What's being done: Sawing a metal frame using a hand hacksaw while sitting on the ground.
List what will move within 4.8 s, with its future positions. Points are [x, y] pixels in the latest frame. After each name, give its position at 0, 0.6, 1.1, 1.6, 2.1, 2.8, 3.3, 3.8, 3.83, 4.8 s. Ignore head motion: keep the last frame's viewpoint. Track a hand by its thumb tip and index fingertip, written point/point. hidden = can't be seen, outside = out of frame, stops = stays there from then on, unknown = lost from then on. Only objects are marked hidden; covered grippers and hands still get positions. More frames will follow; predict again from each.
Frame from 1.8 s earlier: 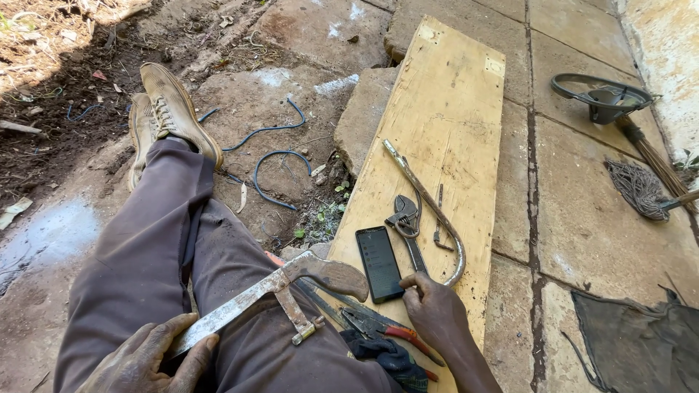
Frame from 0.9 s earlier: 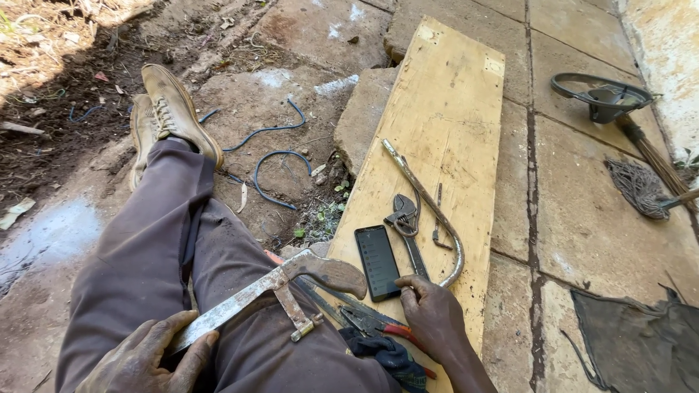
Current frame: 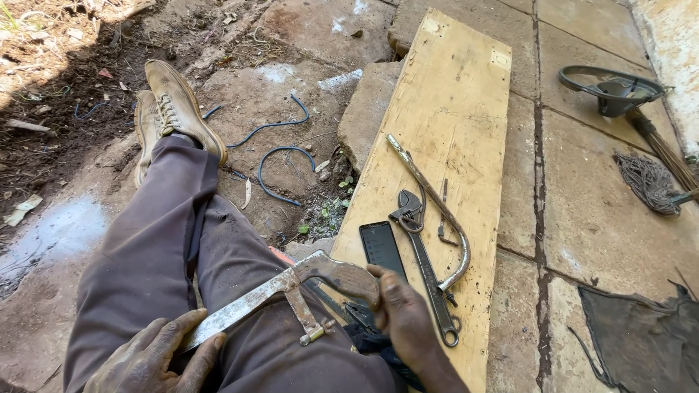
metal hacksaw frame with pistol grip: [257, 297] [229, 278] [228, 281] stops
left hand: [216, 340]/[196, 313] [193, 325]/[166, 305] [189, 330]/[168, 306] [195, 325]/[174, 305] [192, 325]/[173, 305] [195, 325]/[174, 307] [195, 327]/[178, 309] [197, 330]/[177, 311] [197, 330]/[177, 310] [201, 323]/[179, 308]
right hand: [393, 279]/[367, 270] [293, 293]/[318, 239] [195, 365]/[198, 304] [358, 298]/[357, 271] [401, 295]/[399, 247] [411, 293]/[408, 243] [402, 297]/[400, 248] [404, 298]/[400, 248] [404, 298]/[400, 248] [396, 301]/[391, 249]

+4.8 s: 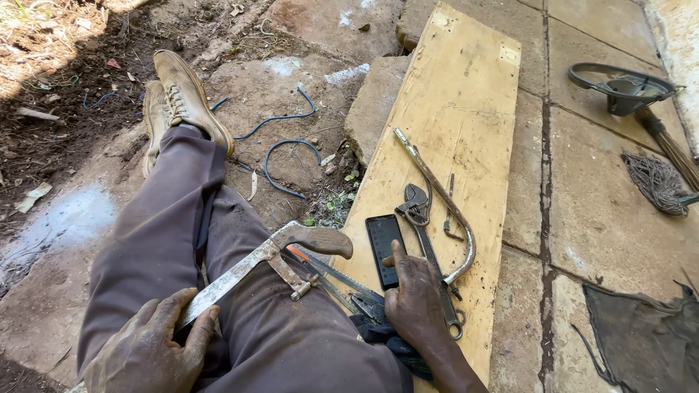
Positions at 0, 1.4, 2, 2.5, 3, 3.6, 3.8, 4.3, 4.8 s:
metal hacksaw frame with pistol grip: [236, 273] [116, 209] [128, 252] [136, 254] [130, 264] [133, 262] [135, 261] [162, 266] [164, 270]
orange-tipped hacksaw blade: [353, 285] [353, 285] [361, 282] [359, 284] [363, 290] [347, 274] [335, 265] [337, 230] [227, 309]
left hand: [208, 310]/[186, 295] [88, 229]/[156, 244] [138, 266]/[160, 281] [115, 268]/[171, 277] [83, 271]/[159, 290] [82, 276]/[165, 292] [82, 276]/[168, 289] [103, 275]/[190, 280] [93, 284]/[203, 264]
right hand: [401, 292]/[397, 241] [388, 320]/[391, 302] [392, 307]/[393, 275] [407, 296]/[411, 254] [401, 314]/[399, 309] [351, 283]/[360, 270] [347, 274]/[354, 271] [359, 241]/[359, 232] [279, 309]/[268, 289]

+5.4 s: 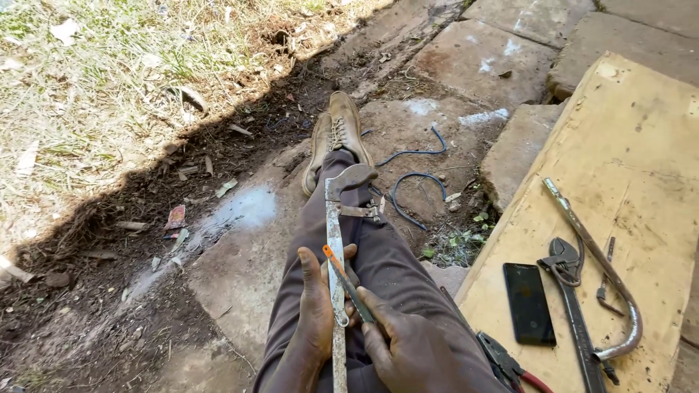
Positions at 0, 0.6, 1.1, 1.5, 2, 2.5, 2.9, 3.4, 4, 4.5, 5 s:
metal hacksaw frame with pistol grip: [335, 262] [343, 274] [347, 281] [348, 279] [346, 280] [347, 280] [348, 285] [352, 289] [355, 285] [363, 282] [365, 284]
orange-tipped hacksaw blade: [366, 316] [387, 293] [380, 272] [372, 279] [380, 286] [384, 301] [391, 296] [374, 286] [411, 288] [419, 313] [410, 321]
left hand: [294, 260]/[354, 249] [317, 253]/[360, 263] [325, 252]/[373, 265] [328, 251]/[350, 302] [327, 251]/[363, 282] [329, 254]/[363, 284] [331, 259]/[372, 272] [336, 262]/[349, 316] [340, 270]/[377, 274] [368, 296]/[376, 289] [370, 294]/[375, 272]
right hand: [372, 332]/[365, 291] [378, 293]/[372, 257] [381, 283]/[376, 247] [380, 305]/[371, 264] [376, 275]/[373, 239] [381, 291]/[374, 260] [384, 273]/[383, 243] [377, 309]/[374, 273] [406, 275]/[397, 249] [406, 296]/[404, 273] [391, 294]/[388, 272]

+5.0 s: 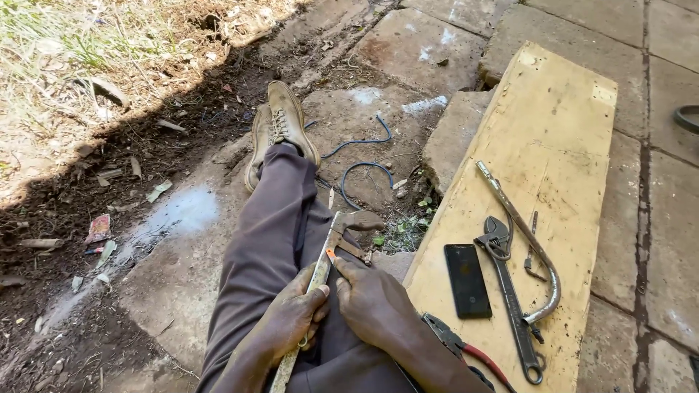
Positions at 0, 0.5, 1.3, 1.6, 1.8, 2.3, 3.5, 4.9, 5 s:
orange-tipped hacksaw blade: [366, 308] [363, 308] [354, 305] [356, 307] [359, 305] [356, 310] [362, 306] [353, 301] [354, 301]
right hand: [344, 284]/[341, 263] [345, 280]/[339, 252] [342, 286]/[333, 260] [339, 290]/[331, 264] [340, 282]/[333, 252] [336, 275]/[333, 252] [347, 274]/[341, 245] [342, 285]/[331, 259] [338, 281]/[331, 265]

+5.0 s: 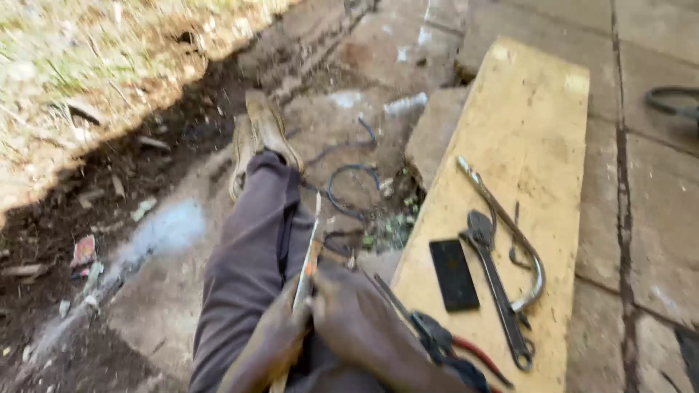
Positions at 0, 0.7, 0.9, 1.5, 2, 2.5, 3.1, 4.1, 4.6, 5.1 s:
orange-tipped hacksaw blade: [336, 319] [346, 324] [341, 324] [343, 317] [337, 330] [337, 335] [342, 334] [342, 330] stops
right hand: [318, 300]/[311, 284] [324, 305]/[319, 282] [326, 305]/[314, 285] [325, 291]/[324, 267] [323, 311]/[317, 290] [322, 314]/[314, 288] [325, 312]/[318, 289] [323, 303]/[319, 278] stops

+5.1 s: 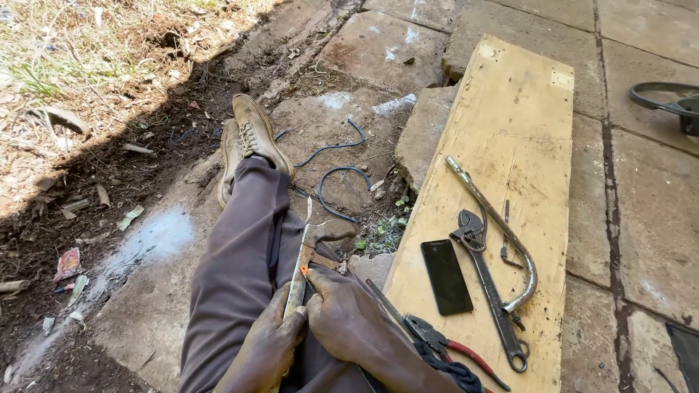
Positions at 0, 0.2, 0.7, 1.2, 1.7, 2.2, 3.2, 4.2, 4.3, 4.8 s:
right hand: [318, 299]/[311, 274] [319, 299]/[313, 274] [318, 299]/[314, 270] [318, 298]/[311, 273] [318, 299]/[309, 274] [318, 297]/[309, 281] [321, 298]/[310, 283] [321, 296]/[310, 279] [320, 297]/[311, 282] [321, 297]/[311, 289]

